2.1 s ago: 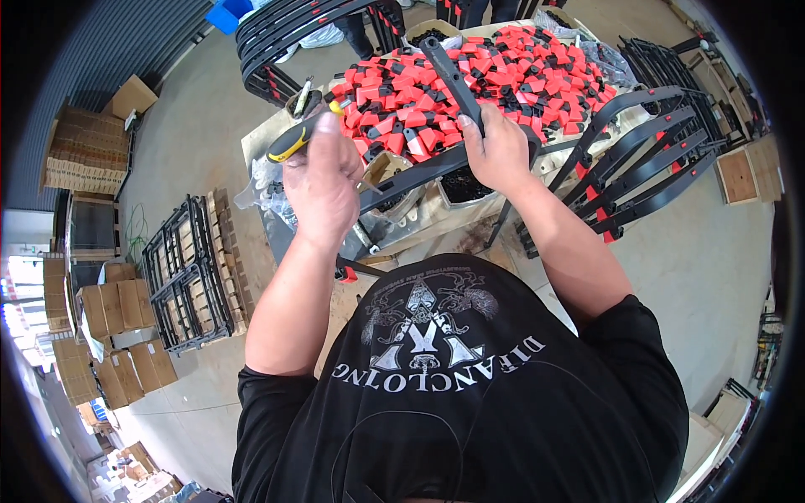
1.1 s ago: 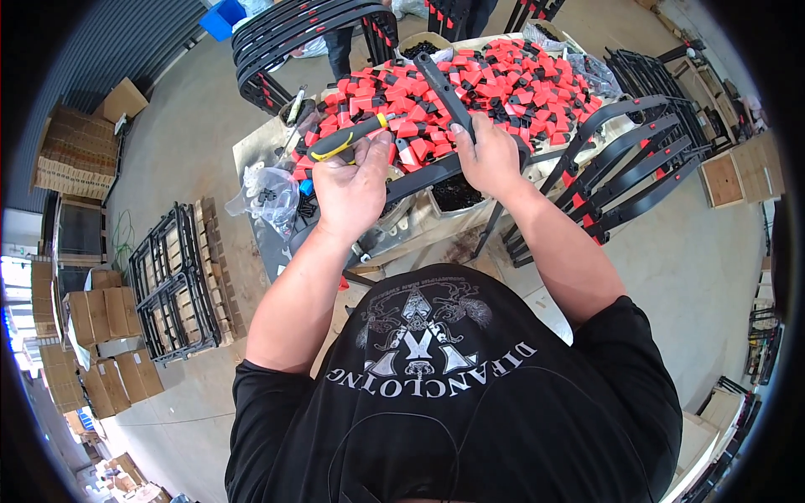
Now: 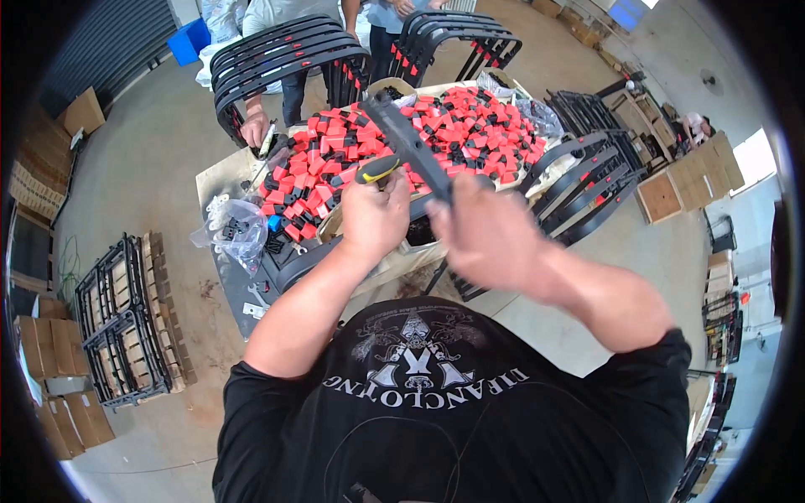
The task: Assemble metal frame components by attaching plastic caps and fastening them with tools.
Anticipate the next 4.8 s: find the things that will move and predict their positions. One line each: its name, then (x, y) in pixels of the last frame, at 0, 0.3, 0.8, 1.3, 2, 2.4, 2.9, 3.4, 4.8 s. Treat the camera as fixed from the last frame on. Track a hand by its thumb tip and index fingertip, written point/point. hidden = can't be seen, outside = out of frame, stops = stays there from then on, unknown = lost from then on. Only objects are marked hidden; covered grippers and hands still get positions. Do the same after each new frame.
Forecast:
black and yellow screwdriver: (382, 167) (382, 171) (397, 165) (293, 146) (324, 283) (349, 318) (372, 327) (405, 290) (318, 155)
short black metal bar: (413, 148) (403, 135) (482, 195) (519, 134) (489, 199) (523, 229) (530, 240) (492, 222) (429, 147)
black U-shaped metal frame: (415, 210) (415, 210) (415, 210) (415, 210) (408, 283) (421, 314) (426, 323) (417, 304) (378, 223)
left hand: (395, 180)/(393, 185) (396, 181)/(397, 182) (401, 181)/(401, 181) (335, 157)/(332, 179) (334, 285)/(327, 292) (357, 318)/(347, 327) (378, 330)/(374, 328) (417, 302)/(414, 314) (321, 154)/(330, 183)
right hand: (444, 210)/(466, 193) (442, 192)/(469, 189) (464, 202)/(470, 192) (513, 172)/(503, 186) (481, 237)/(476, 230) (499, 264)/(498, 263) (502, 273)/(505, 272) (484, 258)/(487, 240) (438, 179)/(448, 179)

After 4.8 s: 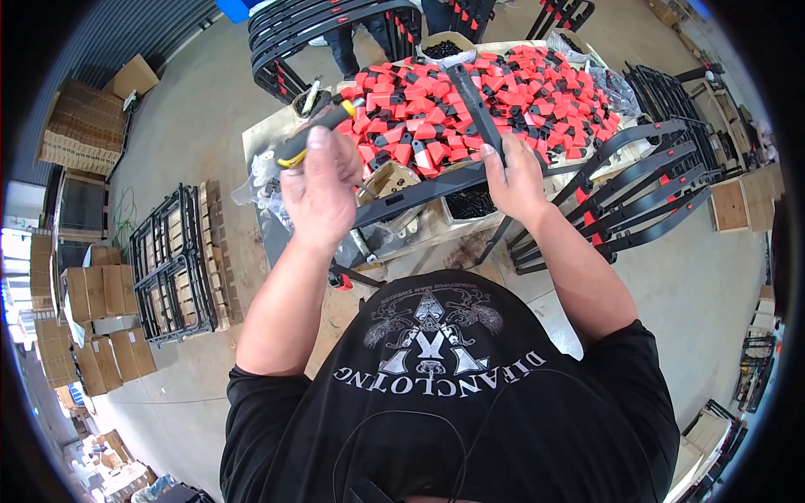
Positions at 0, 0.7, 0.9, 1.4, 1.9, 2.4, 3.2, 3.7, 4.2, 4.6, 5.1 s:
black and yellow screwdriver: (317, 130) (363, 129) (372, 127) (395, 135) (411, 135) (417, 132) (376, 123) (352, 201) (404, 255) (440, 281) (444, 282)
short black metal bar: (478, 113) (468, 117) (468, 114) (420, 88) hidden (420, 132) (558, 50) (488, 125) (532, 176) (569, 208) (577, 221)
black U-shaped metal frame: (409, 196) (425, 192) (424, 191) (419, 198) (419, 198) (419, 198) (419, 198) (411, 228) (428, 279) (435, 302) (437, 309)
left hand: (317, 129)/(334, 159) (386, 130)/(392, 126) (395, 129)/(402, 124) (421, 144)/(421, 146) (431, 148)/(424, 153) (437, 145)/(438, 147) (405, 138)/(390, 158) (362, 213)/(353, 204) (403, 264)/(403, 270) (443, 284)/(426, 304) (463, 282)/(422, 319)
right hand: (485, 152)/(498, 152) (482, 154)/(493, 151) (480, 151)/(495, 150) (467, 160)/(490, 155) (474, 167)/(498, 161) (455, 190)/(488, 185) (550, 107)/(549, 123) (491, 166)/(507, 170) (519, 221)/(526, 212) (534, 248)/(534, 245) (533, 259)/(538, 250)

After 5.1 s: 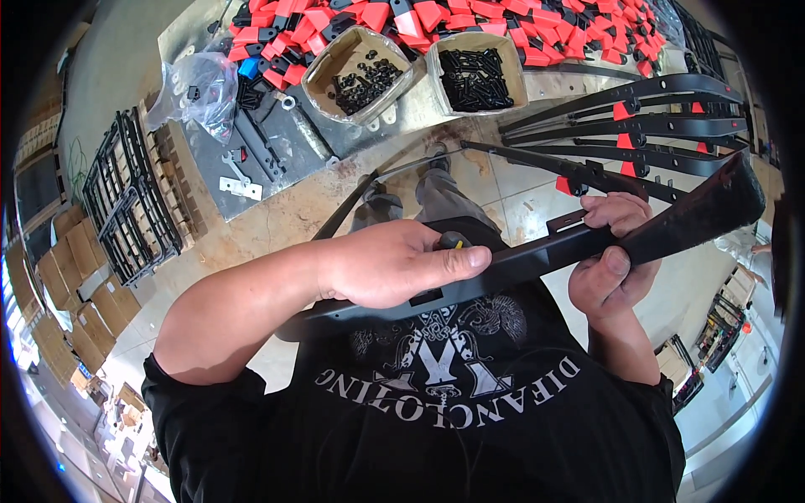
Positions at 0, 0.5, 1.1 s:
black and yellow screwdriver: (453, 243) (439, 208) (226, 114)
short black metal bar: (689, 220) (688, 220) outside
black U-shaped metal frame: (443, 293) (443, 290) (418, 91)
left hand: (489, 257)/(416, 295) (437, 204)/(425, 238) (254, 130)/(232, 125)
right hand: (611, 247)/(613, 225) (614, 250)/(612, 221) (579, 47)/(585, 51)

